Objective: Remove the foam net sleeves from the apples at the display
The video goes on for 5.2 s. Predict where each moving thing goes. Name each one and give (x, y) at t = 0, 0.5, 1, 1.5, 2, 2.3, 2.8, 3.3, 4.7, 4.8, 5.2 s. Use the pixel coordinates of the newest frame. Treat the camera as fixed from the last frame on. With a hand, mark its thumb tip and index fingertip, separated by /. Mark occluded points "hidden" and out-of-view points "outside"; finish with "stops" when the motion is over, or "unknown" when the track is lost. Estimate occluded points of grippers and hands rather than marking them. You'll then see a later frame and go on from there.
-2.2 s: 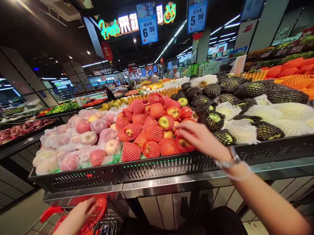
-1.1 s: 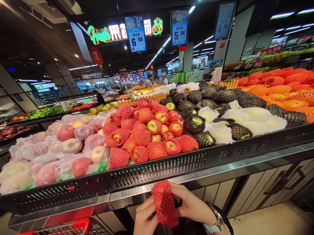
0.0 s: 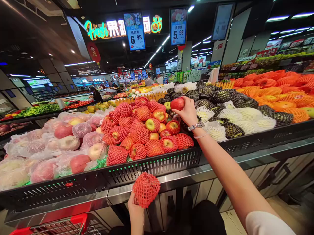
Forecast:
red foam net sleeve: (146, 189) (159, 187) (163, 190) (150, 186) (150, 188) (152, 189) (152, 190) (156, 188) (142, 203) (142, 202) (154, 210)
red apple: (178, 104) (175, 167) (169, 182) (151, 186) (150, 187) (152, 189) (152, 190) (157, 189) (142, 203) (142, 202) (154, 210)
left hand: (147, 192)/(140, 183) (160, 193)/(159, 183) (166, 200)/(163, 185) (156, 193)/(143, 180) (156, 194)/(143, 181) (156, 196)/(145, 182) (156, 197)/(143, 182) (160, 196)/(145, 183) (127, 200)/(140, 187) (129, 197)/(140, 187) outside/(140, 198)
right hand: (174, 110)/(181, 97) (185, 165)/(172, 156) (169, 195)/(167, 170) (164, 196)/(165, 184) (165, 190)/(165, 196) (169, 188)/(168, 194) (164, 187)/(166, 190) (167, 194)/(155, 180) (145, 234)/(151, 183) (148, 227)/(151, 181) (173, 200)/(154, 183)

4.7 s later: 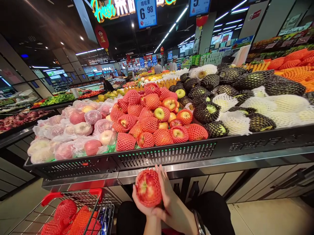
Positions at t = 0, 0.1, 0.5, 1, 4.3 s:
red foam net sleeve: (149, 187) (149, 186) (160, 195) (169, 185) (152, 195)
red apple: (149, 187) (148, 187) (160, 195) (170, 185) (151, 195)
left hand: (135, 183)/(147, 173) (136, 181)/(147, 173) (140, 218)/(147, 183) (154, 224)/(155, 174) (135, 189)/(142, 175)
right hand: (150, 214)/(158, 170) (153, 209)/(158, 168) (179, 189)/(160, 170) (184, 175)/(172, 167) (191, 193)/(178, 162)

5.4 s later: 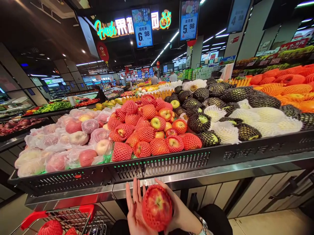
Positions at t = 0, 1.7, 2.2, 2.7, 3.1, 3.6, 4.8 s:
red foam net sleeve: (158, 207) (179, 114) stops
red apple: (158, 207) (179, 114) stops
red foam net sleeve: hidden hidden hidden hidden (110, 192) (131, 214) (183, 192)
right hand: outside/(151, 180) (174, 115)/(179, 104) (167, 143)/(163, 137) (172, 154)/(165, 152) (152, 207)/(138, 207) (137, 210)/(144, 206) (189, 189)/(175, 180)

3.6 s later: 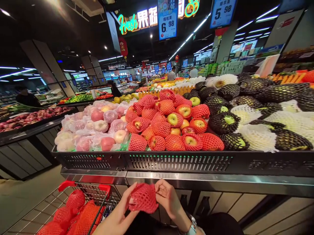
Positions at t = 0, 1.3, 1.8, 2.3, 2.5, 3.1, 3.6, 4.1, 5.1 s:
red foam net sleeve: (143, 198) (197, 191) (203, 189) (203, 193) (204, 193) (189, 197) (176, 201) (176, 195) (162, 185)
dark red apple: (188, 131) (188, 131) hidden hidden hidden (179, 190) (172, 200) (175, 196) (164, 186)
left hand: (133, 207)/(136, 184) (182, 141)/(186, 135) (198, 135)/(190, 126) (198, 138)/(189, 124) (202, 126)/(189, 121) (181, 205)/(176, 175) (173, 211)/(164, 189) (171, 198)/(165, 185) unknown
right hand: (149, 196)/(155, 194) (204, 188)/(189, 177) (210, 196)/(202, 184) (206, 190)/(195, 182) (204, 179)/(193, 178) unknown

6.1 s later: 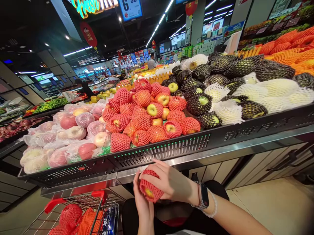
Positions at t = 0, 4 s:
left hand: (133, 181)/(135, 172) (144, 174)/(144, 167)
right hand: (150, 195)/(142, 177) (160, 204)/(147, 164)

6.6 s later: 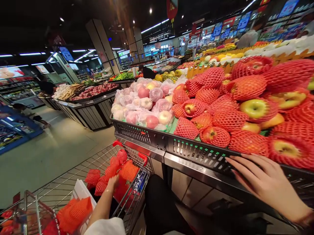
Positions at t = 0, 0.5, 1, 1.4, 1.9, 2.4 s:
red foam net sleeve: hidden hidden (124, 157) (187, 171) (234, 199) (262, 211)
right hand: (237, 169)/(228, 159) (238, 163)/(224, 157) (241, 165)/(227, 160) (252, 180)/(241, 169) (257, 211)/(238, 205) (270, 216)/(251, 197)

